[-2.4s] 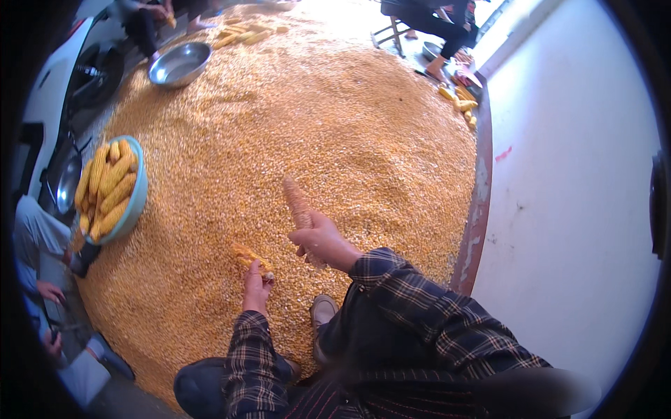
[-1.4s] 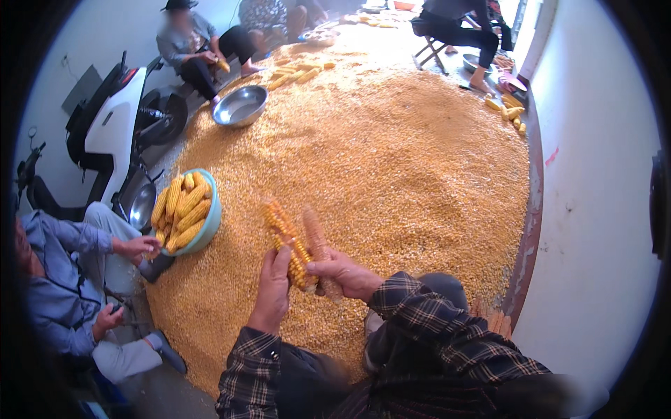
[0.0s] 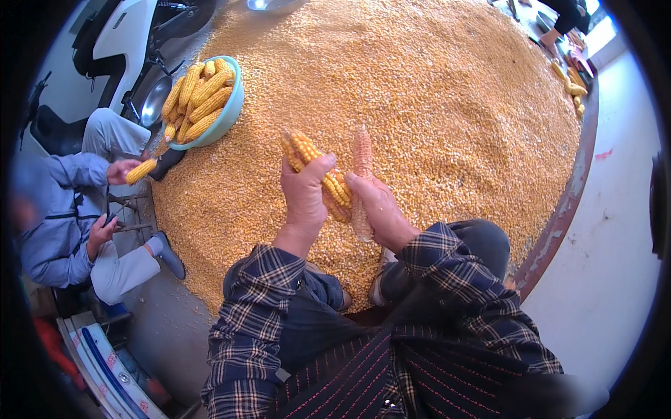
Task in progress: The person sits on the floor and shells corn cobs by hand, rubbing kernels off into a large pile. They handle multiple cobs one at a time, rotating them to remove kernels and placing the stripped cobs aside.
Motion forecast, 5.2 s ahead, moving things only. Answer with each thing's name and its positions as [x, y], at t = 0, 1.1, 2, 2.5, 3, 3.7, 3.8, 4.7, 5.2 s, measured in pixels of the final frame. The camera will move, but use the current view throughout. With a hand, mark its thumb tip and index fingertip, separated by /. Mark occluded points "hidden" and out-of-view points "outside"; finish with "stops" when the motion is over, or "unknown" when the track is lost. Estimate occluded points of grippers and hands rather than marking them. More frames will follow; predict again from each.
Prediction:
corn cob with yellow kernels: [318, 175] [330, 177] [312, 177] [315, 179] [309, 183] [334, 196] [344, 198] [303, 186] [329, 192]
bare pinkish corn cob: [363, 182] [359, 174] [357, 181] [354, 179] [347, 182] [355, 182] [359, 183] [350, 190] [357, 187]
left hand: [328, 156]/[318, 149] [349, 162]/[331, 151] [298, 143]/[306, 145] [314, 155]/[309, 153] [308, 157]/[304, 159] [348, 175]/[335, 169] [360, 185]/[346, 175] [295, 154]/[290, 159] [340, 175]/[329, 170]
right hand: [351, 177]/[340, 181] [348, 167]/[336, 175] [353, 163]/[338, 172] [340, 176]/[335, 180] [334, 178]/[323, 184] [344, 178]/[332, 185] [348, 177]/[334, 182] [338, 190]/[329, 199] [344, 184]/[330, 188]

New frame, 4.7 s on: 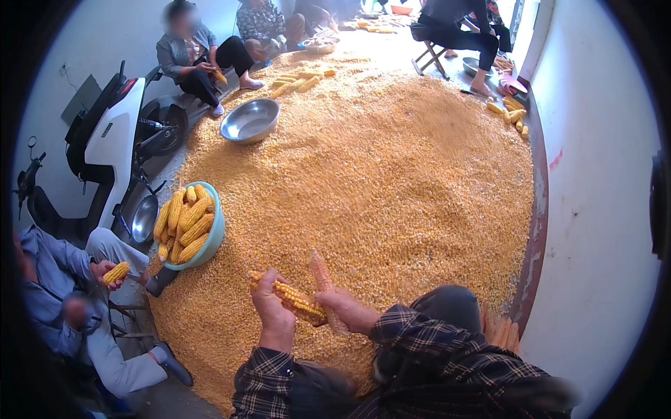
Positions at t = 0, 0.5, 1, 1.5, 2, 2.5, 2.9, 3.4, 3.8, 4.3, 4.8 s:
corn cob with yellow kernels: [288, 296] [311, 298] [324, 304] [334, 292] [323, 289] [299, 291] [293, 287] [288, 292] [305, 290] [312, 288] [293, 289]
bare pinkish corn cob: [328, 293] [334, 289] [337, 289] [338, 280] [341, 281] [339, 278] [339, 281] [332, 282] [341, 284] [334, 280] [337, 278]
left hand: [277, 272]/[274, 277] [315, 283]/[305, 282] [330, 286]/[320, 286] [343, 289]/[331, 287] [324, 272]/[315, 272] [261, 260]/[275, 270] [276, 262]/[281, 269] [258, 263]/[267, 271] [289, 263]/[292, 269] [301, 263]/[294, 268] [253, 265]/[263, 270]
right hand: [318, 295]/[312, 303] [322, 289]/[312, 294] [325, 284]/[315, 290] [330, 283]/[320, 291] [328, 282]/[319, 287] [332, 270]/[324, 279] [327, 277]/[325, 283] [322, 280]/[319, 281] [330, 275]/[325, 282] [320, 283]/[318, 282] [322, 279]/[321, 275]

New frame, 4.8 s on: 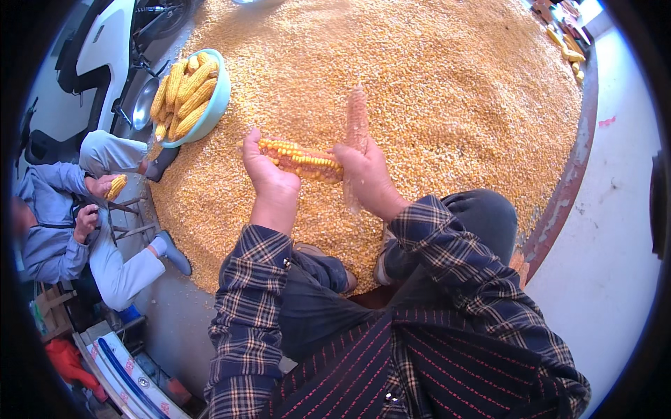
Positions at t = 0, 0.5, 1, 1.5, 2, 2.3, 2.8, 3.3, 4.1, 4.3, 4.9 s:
corn cob with yellow kernels: [299, 159] [292, 155] [302, 153] [301, 151] [296, 148] [289, 154] [301, 144] [292, 139] [294, 147] stops
bare pinkish corn cob: [355, 150] [355, 148] [354, 153] [349, 159] [347, 153] [352, 152] [363, 136] [371, 135] [368, 138] [363, 138] [345, 135]
left hand: [251, 128]/[264, 134] [257, 118]/[268, 128] [287, 115]/[288, 121] [291, 112]/[289, 118] [284, 105]/[280, 112] [251, 111]/[258, 119] [284, 117]/[280, 117] [271, 112]/[265, 111] [262, 120]/[262, 122] [251, 120]/[257, 122] [272, 117]/[276, 122]
right hand: [337, 148]/[336, 143] [341, 140]/[334, 144] [339, 145]/[330, 152] [334, 153]/[327, 160] [331, 156]/[334, 145] [332, 153]/[331, 147] [345, 131]/[349, 128] [361, 123]/[348, 129] [360, 122]/[353, 128] [353, 126]/[344, 132] [332, 141]/[326, 135]

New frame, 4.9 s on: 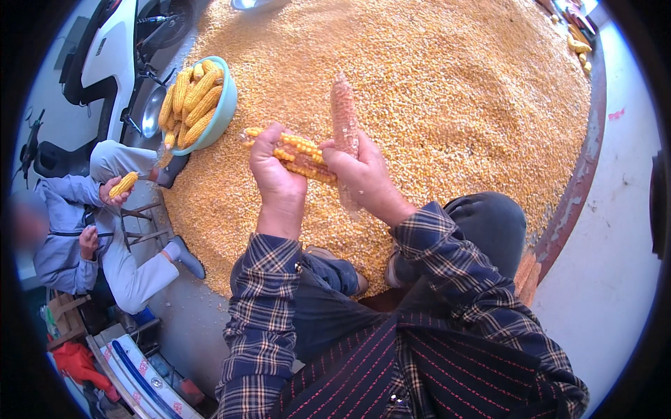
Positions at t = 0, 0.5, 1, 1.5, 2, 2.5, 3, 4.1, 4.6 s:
corn cob with yellow kernels: [296, 156] [305, 162] [312, 159] [316, 159] [317, 160] [334, 170] [337, 171] [318, 169] [325, 148]
bare pinkish corn cob: [346, 141] [356, 142] [348, 147] [352, 146] [360, 145] [359, 149] [359, 147] [359, 139] [359, 145]
left hand: [273, 127]/[277, 131] [288, 127]/[288, 131] [310, 130]/[300, 133] [306, 128]/[302, 130] [310, 122]/[308, 126] [337, 135]/[331, 137] [357, 145]/[342, 148] [263, 120]/[303, 126] [332, 136]/[326, 128]
right hand: [333, 149]/[327, 142] [342, 140]/[338, 145] [338, 142]/[336, 146] [340, 139]/[337, 142] [345, 134]/[340, 142] [350, 136]/[340, 143] [349, 139]/[342, 145] [354, 125]/[337, 137] [349, 133]/[341, 133]

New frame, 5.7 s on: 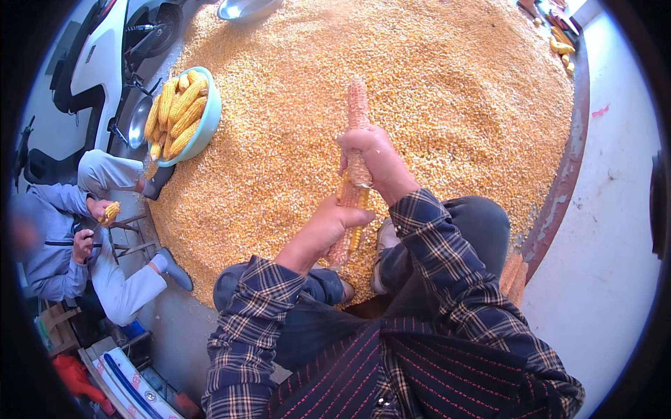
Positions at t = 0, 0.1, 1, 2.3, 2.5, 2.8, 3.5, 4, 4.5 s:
corn cob with yellow kernels: [349, 209] [348, 209] [346, 207] [339, 197] [341, 199] [345, 198] [351, 200] [340, 201] [342, 189]
bare pinkish corn cob: [359, 131] [357, 132] [354, 137] [363, 132] [355, 134] [355, 136] [355, 134] [375, 126] [377, 125]
left hand: [372, 216]/[369, 206] [371, 214]/[366, 205] [367, 216]/[355, 197] [361, 202]/[359, 172] [363, 206]/[357, 178] [361, 202]/[351, 176] [366, 212]/[352, 184] [331, 211]/[369, 196] [348, 203]/[365, 187]
right hand: [342, 138]/[344, 148] [341, 139]/[343, 146] [339, 145]/[339, 152] [346, 133]/[337, 133] [339, 144]/[335, 143] [340, 137]/[339, 136] [339, 142]/[339, 144] [366, 120]/[357, 127] [364, 117]/[351, 119]

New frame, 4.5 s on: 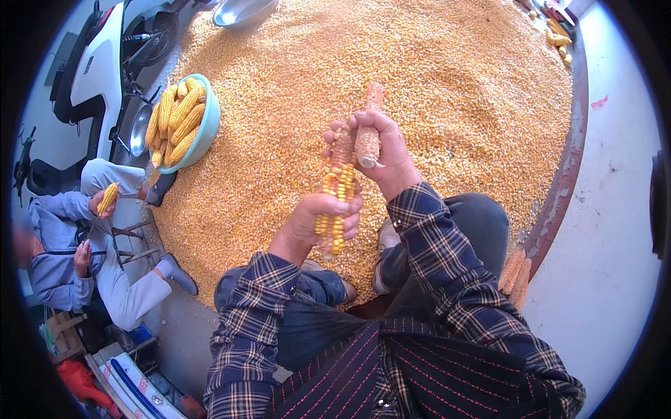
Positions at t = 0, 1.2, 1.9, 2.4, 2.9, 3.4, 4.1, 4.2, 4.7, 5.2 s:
corn cob with yellow kernels: [337, 191] [339, 191] [337, 187] [338, 185] [300, 154] [287, 157] [276, 167] [275, 165] [282, 171] [284, 170]
bare pinkish corn cob: [370, 125] [358, 129] [351, 125] [358, 118] [375, 102] [372, 124] [348, 175] [347, 175] [344, 167] [350, 165]
left hand: [343, 204]/[360, 187] [356, 198]/[353, 185] [356, 195]/[347, 180] [352, 195]/[342, 183] [272, 143]/[307, 145] [261, 137]/[284, 136] [262, 143]/[273, 143] [263, 144]/[272, 142] [283, 144]/[289, 147] [284, 146]/[285, 148]
right hand: [356, 118]/[344, 120] [343, 128]/[339, 126] [335, 130]/[334, 127] [339, 131]/[336, 127] [351, 116]/[359, 105] [355, 122]/[357, 122] [328, 179]/[327, 176] [332, 175]/[328, 175] [328, 171]/[331, 158] [341, 151]/[328, 158]

